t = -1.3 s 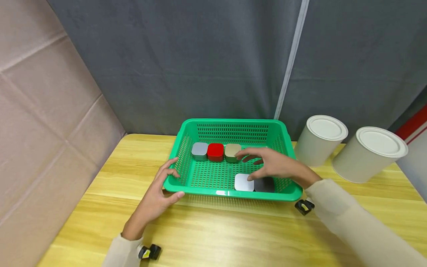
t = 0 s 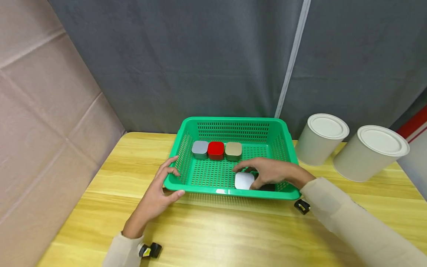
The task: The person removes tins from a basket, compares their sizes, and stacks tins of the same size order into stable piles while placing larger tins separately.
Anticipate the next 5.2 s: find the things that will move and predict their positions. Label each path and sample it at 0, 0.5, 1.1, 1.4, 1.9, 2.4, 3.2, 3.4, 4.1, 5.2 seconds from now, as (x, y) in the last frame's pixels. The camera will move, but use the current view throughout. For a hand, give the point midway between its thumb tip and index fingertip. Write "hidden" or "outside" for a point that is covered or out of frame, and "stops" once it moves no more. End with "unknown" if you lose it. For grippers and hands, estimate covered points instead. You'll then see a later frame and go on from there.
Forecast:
silver square tin: (244, 181) (244, 181) (242, 176) (242, 173) (243, 167) (251, 160) (277, 157) (287, 157) (316, 160) (312, 171)
right hand: (243, 182) (244, 184) (242, 176) (243, 173) (243, 167) (251, 160) (277, 157) (287, 156) (317, 158) (314, 170)

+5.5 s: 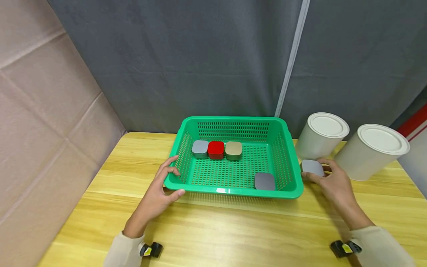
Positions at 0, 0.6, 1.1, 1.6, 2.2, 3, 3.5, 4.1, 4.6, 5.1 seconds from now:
black square tin: (265, 182) (265, 182) (265, 182) (265, 182) (265, 182) (265, 182) (265, 182) (261, 181) (257, 180) (255, 181)
right hand: (313, 169) (313, 169) (319, 167) (313, 161) (287, 159) (261, 168) (260, 173) (258, 180) (257, 184) (256, 183)

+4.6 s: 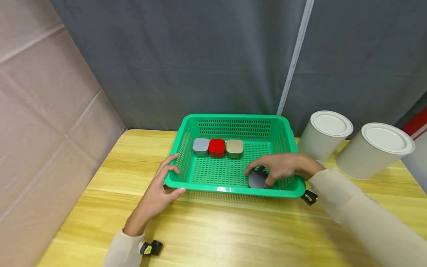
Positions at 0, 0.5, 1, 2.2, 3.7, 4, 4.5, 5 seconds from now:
black square tin: (258, 179) (256, 180) (254, 178) (255, 163) (299, 150) (309, 152) (319, 156) (320, 161)
right hand: (258, 183) (257, 182) (255, 179) (253, 163) (299, 147) (309, 148) (319, 152) (321, 157)

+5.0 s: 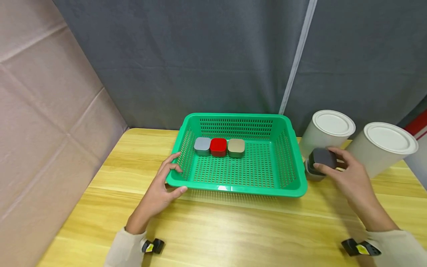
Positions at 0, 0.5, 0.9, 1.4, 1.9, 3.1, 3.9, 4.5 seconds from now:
right hand: (323, 156) (321, 158) (321, 158) (321, 158) (324, 156) (297, 137) (266, 121) (248, 115)

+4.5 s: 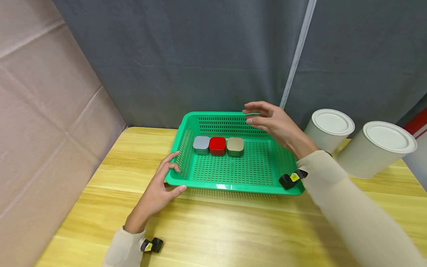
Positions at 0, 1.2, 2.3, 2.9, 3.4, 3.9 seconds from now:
right hand: (247, 114) (228, 127) (230, 141) (232, 145) (232, 144) (231, 139)

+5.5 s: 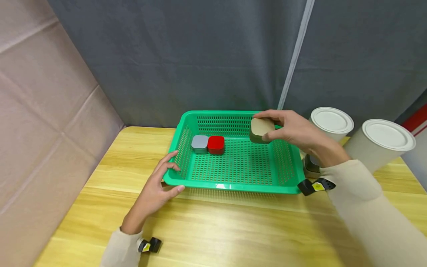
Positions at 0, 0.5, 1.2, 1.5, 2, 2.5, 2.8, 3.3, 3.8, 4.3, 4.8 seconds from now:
gold square tin: (262, 130) (295, 140) (324, 148) (326, 150) (326, 151) stops
right hand: (259, 128) (293, 137) (324, 145) (327, 147) (327, 148) (326, 148) (326, 148) (330, 146) (329, 138) (309, 128) (279, 117)

